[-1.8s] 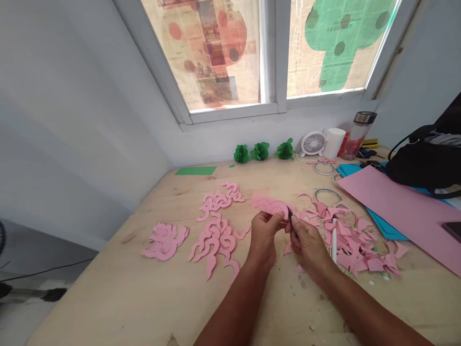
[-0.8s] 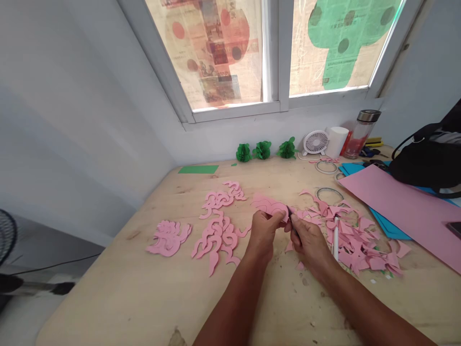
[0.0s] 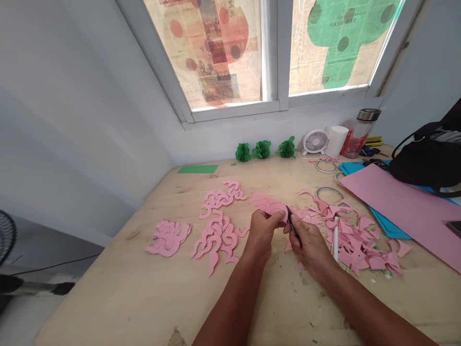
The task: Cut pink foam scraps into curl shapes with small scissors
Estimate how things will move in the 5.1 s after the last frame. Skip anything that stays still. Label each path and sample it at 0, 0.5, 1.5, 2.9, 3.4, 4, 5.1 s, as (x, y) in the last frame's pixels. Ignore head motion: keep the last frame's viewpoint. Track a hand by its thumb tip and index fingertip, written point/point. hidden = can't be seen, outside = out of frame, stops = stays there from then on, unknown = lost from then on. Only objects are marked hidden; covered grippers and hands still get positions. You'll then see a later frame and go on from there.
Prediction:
small dark scissors: (290, 219) (291, 219) (290, 220) (299, 218) (310, 213) (294, 224) (292, 223)
pink foam piece with curl outline: (272, 205) (272, 204) (273, 204) (278, 206) (294, 211) (281, 201) (283, 202)
left hand: (286, 213)/(284, 227) (287, 213)/(285, 227) (284, 211)/(281, 218) (288, 217)/(284, 224) (294, 221)/(291, 227) (282, 207)/(279, 215) (285, 208)/(281, 217)
right hand: (293, 215)/(287, 232) (293, 215)/(288, 233) (292, 215)/(287, 232) (300, 210)/(293, 225) (296, 213)/(305, 223) (296, 214)/(288, 231) (293, 215)/(287, 232)

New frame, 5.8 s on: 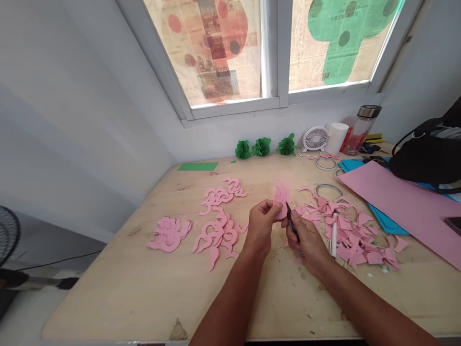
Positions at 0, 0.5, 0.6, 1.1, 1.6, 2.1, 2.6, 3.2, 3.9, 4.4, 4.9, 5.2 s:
small dark scissors: (290, 218) (289, 218) (289, 218) (289, 218) (288, 218) (288, 218) (288, 219) (289, 218) (308, 209) (302, 214) (294, 219) (294, 222)
pink foam piece with curl outline: (282, 198) (281, 198) (281, 198) (282, 199) (282, 200) (282, 200) (283, 201) (274, 199) (285, 205) (283, 208) (278, 201) (282, 203)
left hand: (284, 204)/(281, 212) (284, 204)/(280, 214) (283, 204)/(279, 213) (283, 205)/(278, 214) (283, 205)/(278, 214) (282, 205)/(279, 212) (281, 204)/(279, 211) (274, 199)/(272, 205) (283, 206)/(277, 212) (281, 203)/(280, 210) (278, 200)/(276, 207) (285, 204)/(284, 210)
right hand: (291, 211)/(286, 228) (291, 211)/(285, 228) (290, 211)/(285, 228) (290, 212)/(285, 228) (289, 212)/(285, 229) (289, 213)/(285, 229) (287, 215)/(285, 230) (290, 212)/(285, 227) (292, 212)/(297, 216) (304, 205)/(298, 220) (290, 215)/(290, 229) (292, 211)/(291, 228)

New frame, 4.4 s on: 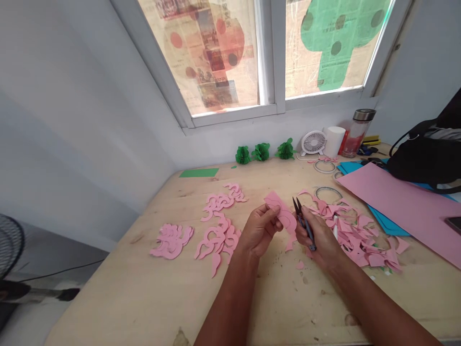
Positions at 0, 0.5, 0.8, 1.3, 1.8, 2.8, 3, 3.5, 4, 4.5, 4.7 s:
small dark scissors: (302, 217) (294, 222) (294, 226) (295, 223) (294, 224) (295, 223) (295, 223) (294, 221) (293, 217) (290, 211) (290, 211)
left hand: (280, 207)/(279, 213) (278, 204)/(276, 211) (284, 208)/(283, 214) (286, 210)/(287, 215) (289, 212)/(286, 219) (287, 212)/(287, 222) (288, 213)/(286, 222) (288, 212)/(287, 221) (287, 213)/(288, 220) (287, 212)/(288, 217) (286, 211)/(287, 213)
right hand: (303, 208)/(298, 223) (289, 218)/(291, 233) (292, 215)/(291, 231) (294, 214)/(288, 229) (294, 215)/(289, 231) (293, 216)/(290, 231) (293, 215)/(290, 231) (292, 216)/(289, 229) (290, 218)/(288, 231) stops

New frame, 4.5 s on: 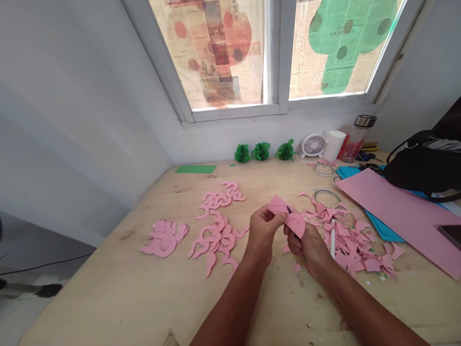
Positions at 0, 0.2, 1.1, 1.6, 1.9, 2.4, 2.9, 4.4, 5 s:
small dark scissors: (290, 213) (290, 213) (289, 214) (290, 214) (289, 216) (289, 217) (288, 220) (289, 222) (290, 223)
pink foam piece with curl outline: (287, 213) (286, 214) (284, 217) (286, 217) (283, 217) (283, 219) (281, 220) stops
left hand: (288, 214)/(288, 219) (287, 213)/(288, 215) (285, 211)/(279, 221) (286, 212)/(279, 221) (285, 211)/(279, 218) (287, 212)/(280, 220) (285, 211)/(278, 219) (286, 212)/(283, 220) (285, 211)/(279, 217)

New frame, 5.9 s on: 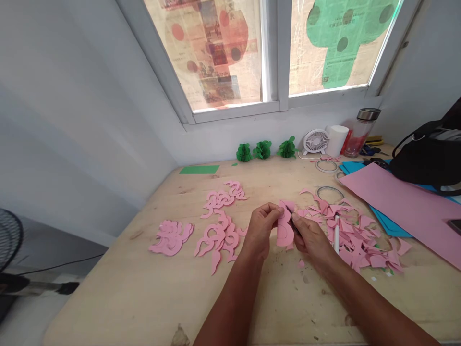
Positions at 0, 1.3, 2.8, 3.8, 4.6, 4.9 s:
pink foam piece with curl outline: (285, 225) (293, 231) (295, 231) (292, 231) (285, 232) (281, 233)
left hand: (286, 208)/(282, 217) (293, 214)/(292, 222) (294, 214)/(293, 223) (292, 214)/(289, 224) (290, 212)/(287, 219) (289, 211)/(286, 218)

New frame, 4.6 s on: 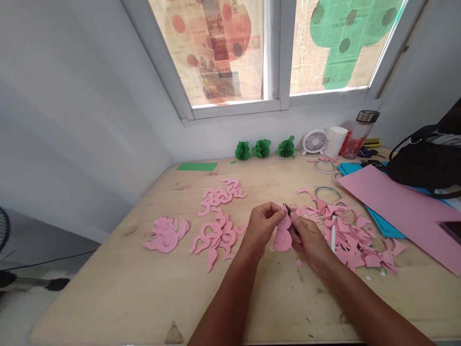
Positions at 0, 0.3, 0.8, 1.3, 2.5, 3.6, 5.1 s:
small dark scissors: (291, 217) (290, 218) (288, 219) (288, 220) (310, 210) (294, 220) (295, 218)
pink foam piece with curl outline: (283, 231) (279, 232) (275, 233) (273, 233) (285, 211) (280, 202) (279, 203)
right hand: (290, 215)/(298, 236) (290, 214)/(290, 233) (290, 215)/(285, 232) (288, 215)/(287, 233) (295, 212)/(302, 217) (296, 212)/(289, 227) (296, 211)/(290, 225)

